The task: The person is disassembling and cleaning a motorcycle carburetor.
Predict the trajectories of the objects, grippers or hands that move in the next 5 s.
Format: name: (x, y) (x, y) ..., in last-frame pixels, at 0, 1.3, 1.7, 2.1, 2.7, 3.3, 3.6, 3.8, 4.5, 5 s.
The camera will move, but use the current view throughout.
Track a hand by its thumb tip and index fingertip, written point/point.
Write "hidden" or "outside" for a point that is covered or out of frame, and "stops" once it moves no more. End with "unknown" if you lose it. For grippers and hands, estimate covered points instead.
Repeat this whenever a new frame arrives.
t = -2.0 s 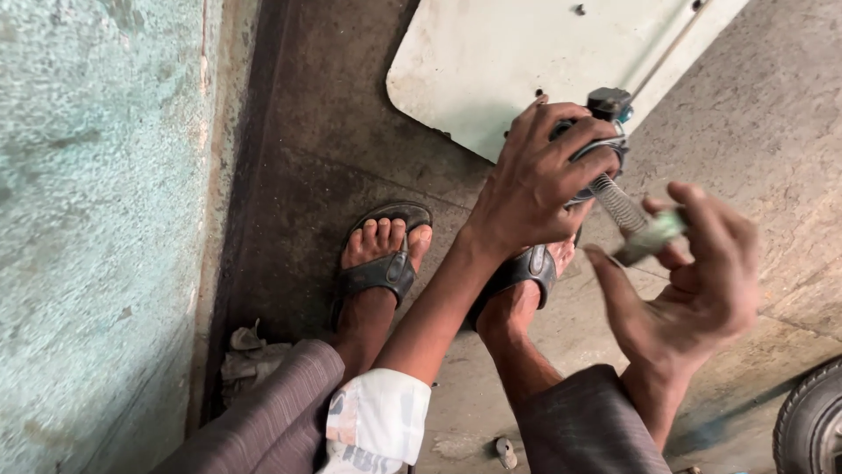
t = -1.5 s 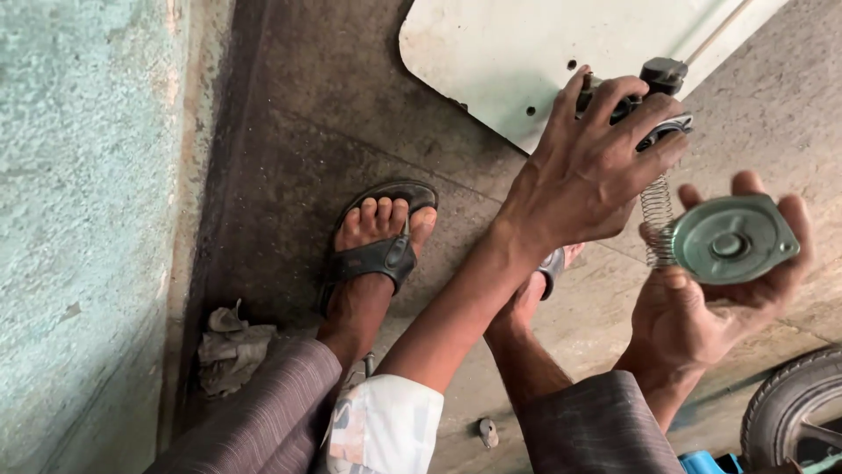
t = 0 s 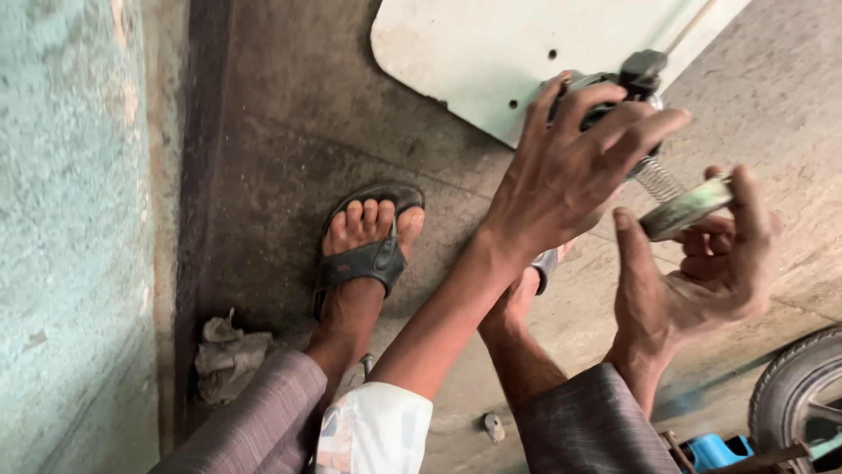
metal carburetor body: (621, 103) (626, 66) (633, 62) (639, 52) (645, 56) (635, 55) (631, 68) (623, 65) (618, 60) (615, 57)
round metal carburetor cap: (687, 208) (655, 142) (640, 140) (635, 135) (631, 147) (612, 133) (608, 141) (586, 134) (576, 136) (572, 131)
left hand: (632, 148)/(680, 119) (655, 169)/(629, 97) (657, 171)/(633, 89) (633, 196)/(649, 70) (624, 102)/(641, 70) (631, 154)/(644, 57) (616, 153)/(624, 67) (592, 153)/(601, 75) (558, 160)/(579, 101) (549, 149)/(586, 100)
right hand: (623, 219)/(732, 186) (596, 154)/(695, 105) (594, 157)/(679, 107) (581, 153)/(683, 99) (582, 160)/(671, 105) (578, 141)/(643, 88) (582, 181)/(662, 98) (604, 168)/(637, 129) (581, 168)/(608, 134) (576, 157)/(601, 130)

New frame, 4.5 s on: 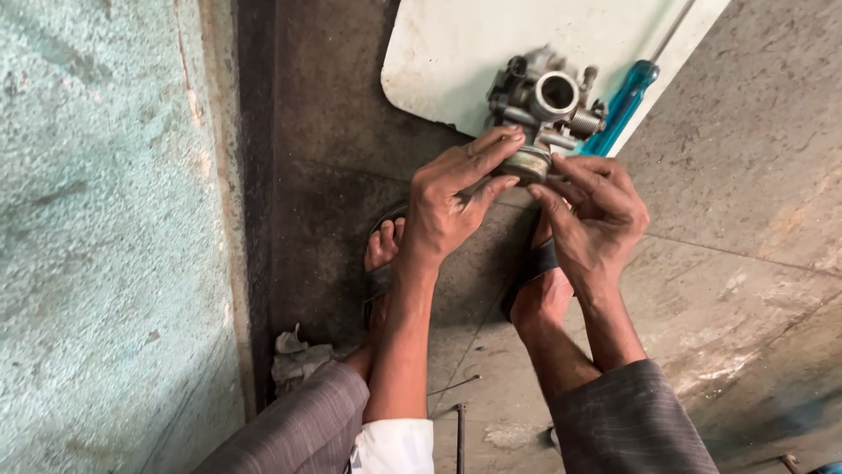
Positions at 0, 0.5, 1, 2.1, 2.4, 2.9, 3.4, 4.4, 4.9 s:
metal carburetor body: (545, 100) (544, 97) (518, 115) (510, 114) (513, 109) (510, 104) (509, 102) (512, 105) (516, 111)
left hand: (514, 184)/(514, 137) (510, 175)/(519, 137) (541, 182)/(518, 134) (490, 156)/(499, 132) (500, 166)/(513, 135) (499, 168)/(507, 123) (497, 161)/(509, 130) stops
right hand: (537, 189)/(554, 159) (535, 179)/(549, 155) (535, 197)/(556, 136) (505, 179)/(550, 132) (511, 180)/(554, 129) (513, 179)/(556, 128) (514, 178)/(555, 121) (515, 180)/(561, 125) (517, 186)/(552, 137)

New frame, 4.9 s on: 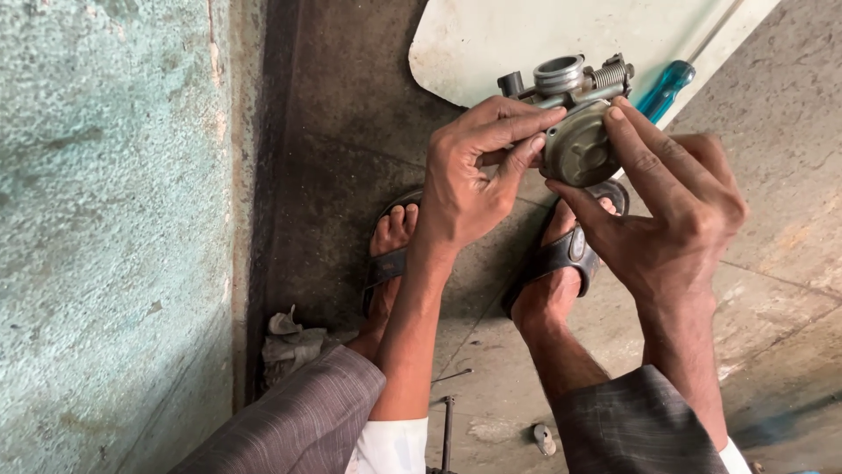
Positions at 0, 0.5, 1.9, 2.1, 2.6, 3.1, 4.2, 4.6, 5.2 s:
metal carburetor body: (566, 90) (556, 90) (554, 82) (551, 77) (557, 94) (555, 99) (556, 108) stops
round metal carburetor cap: (581, 145) (573, 147) (573, 133) (579, 146) (683, 142) (628, 68) (606, 61) stops
long coil spring: hidden hidden hidden hidden (580, 143) (545, 164) (598, 180) (634, 182) (737, 206)
left hand: (539, 139)/(557, 111) (535, 132)/(543, 117) (520, 130)/(536, 98) (545, 159)/(555, 103) (568, 157)/(569, 114) (567, 159)/(562, 121) (573, 182)/(565, 129) (575, 183)/(561, 129) (570, 178)/(555, 126)
right hand: (556, 172)/(606, 119) (566, 183)/(620, 120) (610, 156)/(608, 158) (612, 166)/(610, 159) (674, 180)/(672, 173) (658, 95)/(653, 100) (570, 185)/(618, 157) (613, 194)/(654, 169) (694, 229)/(723, 195)

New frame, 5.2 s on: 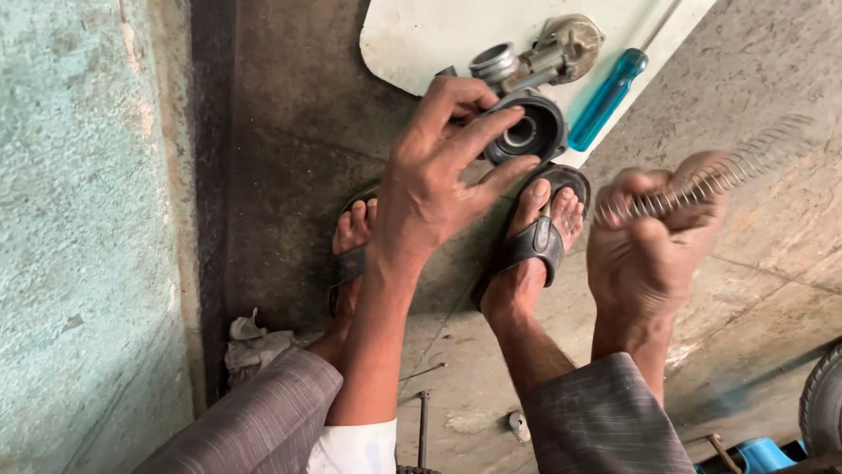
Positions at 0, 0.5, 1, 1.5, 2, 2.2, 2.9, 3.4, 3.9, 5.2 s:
metal carburetor body: (513, 95) (516, 95) (521, 101) (517, 99) (524, 95) (529, 95) (445, 61) (452, 68) (445, 81) (510, 81)
long coil spring: (697, 187) (605, 188) (583, 170) (575, 170) (579, 176) (574, 167) (558, 145) (529, 120) (530, 114) (567, 108)
left hand: (534, 164)/(516, 109) (538, 173)/(529, 118) (528, 177)/(537, 125) (542, 183)/(537, 120) (537, 185)/(540, 119) (523, 178)/(537, 116) (530, 144)/(565, 99) (510, 125)/(381, 43) (485, 123)/(397, 46) (506, 122)/(441, 37)
right hand: (655, 212)/(683, 177) (539, 172)/(632, 149) (532, 161)/(573, 136) (549, 175)/(580, 154) (535, 153)/(561, 137) (536, 147)/(564, 127) (519, 127)/(542, 110) (506, 111)/(519, 93) (494, 111)/(541, 75) (522, 108)/(568, 65)

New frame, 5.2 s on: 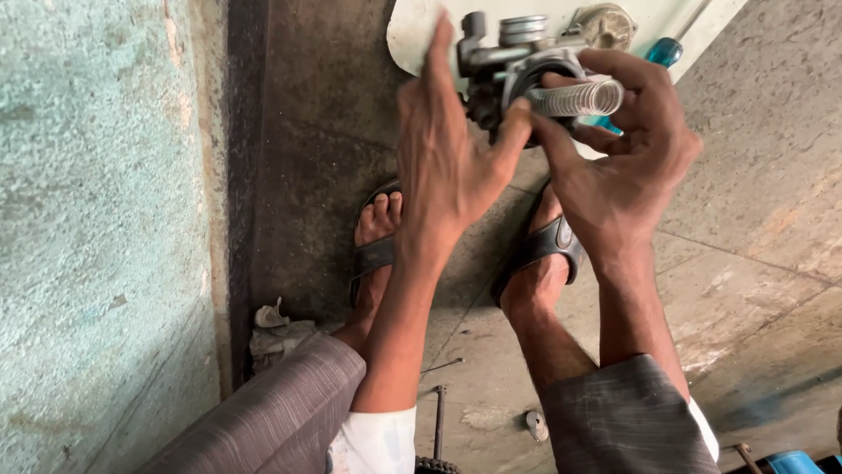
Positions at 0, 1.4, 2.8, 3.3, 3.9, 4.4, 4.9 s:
metal carburetor body: (520, 74) (497, 86) (507, 70) (508, 68) (502, 63) stops
round metal carburetor cap: (603, 26) hidden (575, 126) (554, 127) (549, 111) (545, 110) (536, 116)
long coil spring: (575, 100) (545, 137) (547, 120) hidden hidden hidden hidden
left hand: (516, 115)/(453, 31) (524, 135)/(521, 104) (532, 133)/(539, 97) (528, 153)/(543, 102) (529, 145)/(533, 82) (529, 149)/(520, 91) (517, 150)/(517, 92)
right hand: (531, 101)/(576, 56) (610, 122)/(648, 44) (551, 162)/(593, 102) (534, 155)/(572, 99) (521, 139)/(568, 81) (518, 141)/(566, 79) (498, 147)/(556, 86)

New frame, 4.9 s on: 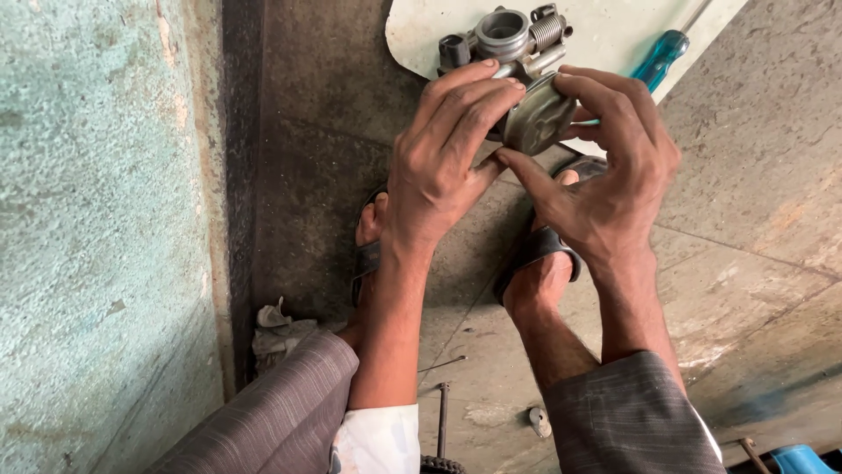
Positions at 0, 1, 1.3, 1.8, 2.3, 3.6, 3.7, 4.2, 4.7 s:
metal carburetor body: (504, 55) (493, 41) (486, 34) (488, 36) (490, 34) (487, 36) (486, 38) (483, 40) (490, 35)
round metal carburetor cap: (539, 115) (545, 97) (538, 94) (540, 99) (539, 96) (534, 96) (534, 95) (528, 93) (536, 99)
left hand: (520, 148)/(521, 91) (505, 119)/(527, 67) (492, 120)/(519, 59) (520, 108)/(535, 72) (526, 102)/(529, 72) (517, 101)/(499, 81) (516, 100)/(494, 88) (508, 104)/(481, 113) (514, 104)/(514, 72)
right hand: (501, 146)/(561, 84) (507, 135)/(568, 59) (503, 131)/(559, 60) (506, 124)/(559, 61) (504, 124)/(560, 64) (507, 117)/(551, 62) (507, 113)/(554, 59) (547, 93)/(553, 51) (553, 100)/(559, 64)

